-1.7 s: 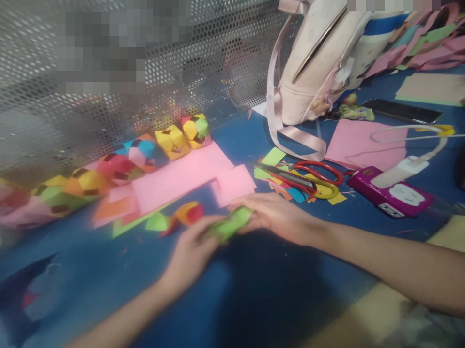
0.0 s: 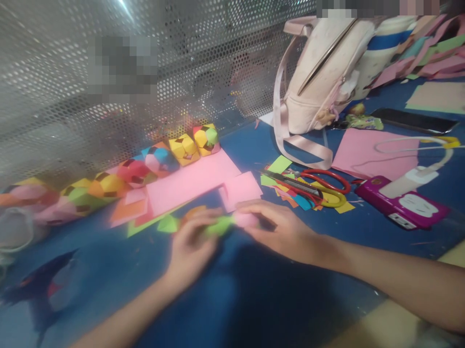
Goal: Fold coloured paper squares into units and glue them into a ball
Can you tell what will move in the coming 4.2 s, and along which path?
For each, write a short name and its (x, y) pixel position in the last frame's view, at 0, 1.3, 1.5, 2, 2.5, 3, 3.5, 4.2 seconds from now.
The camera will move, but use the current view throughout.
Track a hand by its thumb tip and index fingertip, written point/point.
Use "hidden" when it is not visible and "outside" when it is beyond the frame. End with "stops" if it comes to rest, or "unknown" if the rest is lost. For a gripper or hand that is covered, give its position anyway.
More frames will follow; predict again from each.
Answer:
green and pink folded paper unit: (232, 223) (232, 227) (230, 228) (230, 229) (232, 227) (233, 226) (231, 227) (227, 208)
left hand: (215, 234)/(216, 226) (216, 231)/(224, 216) (220, 233)/(223, 212) (226, 237)/(229, 214) (227, 239)/(222, 215) (228, 237)/(229, 219) (225, 237)/(229, 220) (200, 213)/(200, 202)
right hand: (250, 227)/(236, 214) (244, 233)/(232, 224) (242, 236)/(230, 227) (241, 235)/(228, 226) (245, 233)/(233, 217) (244, 232)/(232, 220) (247, 231)/(231, 223) (245, 220)/(231, 210)

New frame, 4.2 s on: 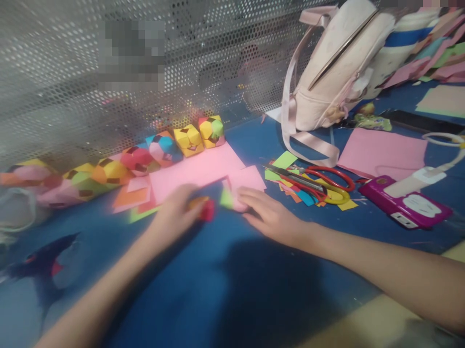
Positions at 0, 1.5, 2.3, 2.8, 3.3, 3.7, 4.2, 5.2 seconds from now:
green and pink folded paper unit: (231, 199) hidden hidden hidden hidden (234, 236) stops
yellow and red folded paper unit: (203, 209) (238, 223) (237, 225) (230, 223) (233, 220) (230, 217) (229, 211) (228, 218)
left hand: (203, 202)/(204, 192) (235, 229)/(234, 214) (217, 229)/(226, 228) (219, 230)/(222, 221) (224, 227)/(228, 221) (222, 227)/(219, 212) (214, 219)/(212, 203) (215, 222)/(210, 216)
right hand: (249, 212)/(235, 201) (248, 217)/(244, 218) (250, 228)/(251, 220) (247, 237)/(234, 218) (243, 234)/(236, 218) (249, 226)/(239, 210) stops

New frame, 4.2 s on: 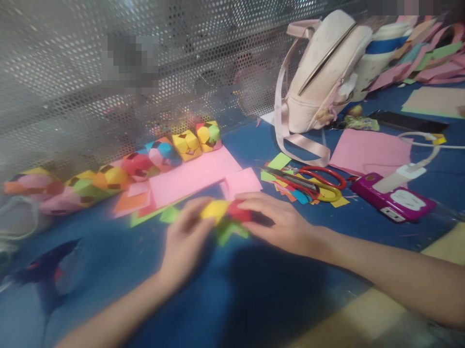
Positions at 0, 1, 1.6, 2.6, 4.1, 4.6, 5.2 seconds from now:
yellow and red folded paper unit: (226, 211) (225, 217) (225, 218) (229, 221) (243, 194) stops
left hand: (212, 219)/(209, 204) (213, 221)/(208, 216) (210, 214)/(220, 201) (219, 220)/(223, 200) (229, 233)/(235, 215) (233, 231)/(233, 218) (231, 230)/(230, 210)
right hand: (245, 223)/(234, 210) (246, 227)/(234, 212) (242, 229)/(230, 210) (242, 235)/(228, 216) (250, 202)/(244, 188) (248, 226)/(249, 225) (244, 221)/(235, 214)

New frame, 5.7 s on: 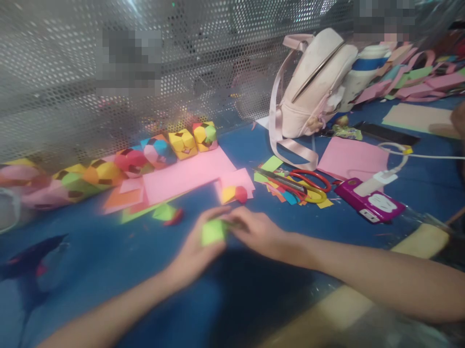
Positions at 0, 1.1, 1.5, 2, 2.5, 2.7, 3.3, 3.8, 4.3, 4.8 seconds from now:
green and pink folded paper unit: (215, 230) (217, 231) (218, 228) (211, 219) (211, 220) (210, 220) (212, 221) (212, 223) stops
yellow and red folded paper unit: (235, 194) (235, 204) (238, 207) (236, 212) (236, 213) (235, 214) (237, 215) (238, 217) stops
left hand: (223, 240)/(226, 211) (216, 254)/(228, 213) (216, 242)/(226, 219) (210, 234)/(211, 211) (206, 236)/(208, 212) (206, 237)/(207, 212) (208, 238)/(209, 212) (206, 241)/(208, 215) (208, 242)/(210, 215) (210, 236)/(214, 214)
right hand: (228, 226)/(226, 223) (244, 217)/(220, 192) (246, 216)/(229, 200) (246, 223)/(228, 195) (248, 225)/(228, 197) (247, 224)/(229, 197) (244, 230)/(229, 200) (246, 231)/(229, 199) (245, 233)/(228, 202) (244, 234)/(228, 202)

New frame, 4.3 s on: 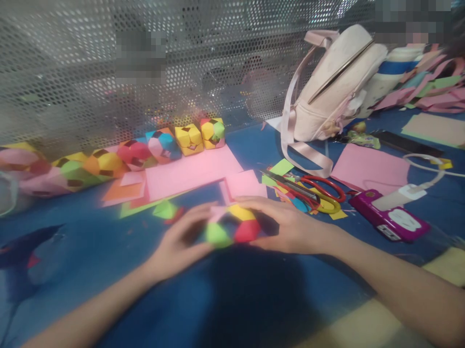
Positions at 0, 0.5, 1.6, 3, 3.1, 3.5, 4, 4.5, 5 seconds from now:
left hand: (211, 247)/(215, 218) (213, 241)/(219, 217) (215, 228)/(218, 212) (219, 239)/(224, 215) (218, 239)/(224, 216) (219, 242)/(223, 216) (218, 243)/(226, 217) (221, 248)/(219, 211) (219, 242)/(219, 212)

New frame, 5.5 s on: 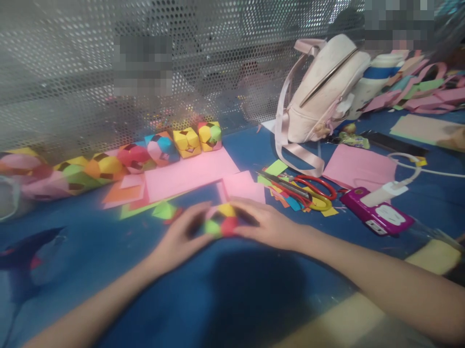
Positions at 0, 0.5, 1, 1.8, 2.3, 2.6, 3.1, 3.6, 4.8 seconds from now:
green and pink folded paper unit: (212, 223) (198, 195) (197, 174) (197, 182) stops
yellow and red folded paper unit: (228, 219) (213, 192) (208, 171) (206, 178) stops
green and red folded paper unit: (167, 212) (167, 212) (167, 212) (167, 216) (173, 217) (217, 220) (228, 221) (228, 233) (236, 232)
left hand: (212, 234)/(213, 206) (199, 203)/(194, 184) (199, 176)/(197, 170) (165, 218)/(168, 197) (182, 222)/(187, 220) (219, 231)/(226, 225) (218, 221)/(224, 218) (221, 229)/(226, 225) (226, 239)/(231, 221)
right hand: (235, 230)/(226, 203) (245, 212)/(248, 203) (247, 211)/(247, 202) (248, 203)/(247, 208) (239, 216)/(240, 218) (227, 232)/(222, 209) (236, 228)/(226, 210) (235, 232)/(229, 230) (248, 239)/(248, 245)

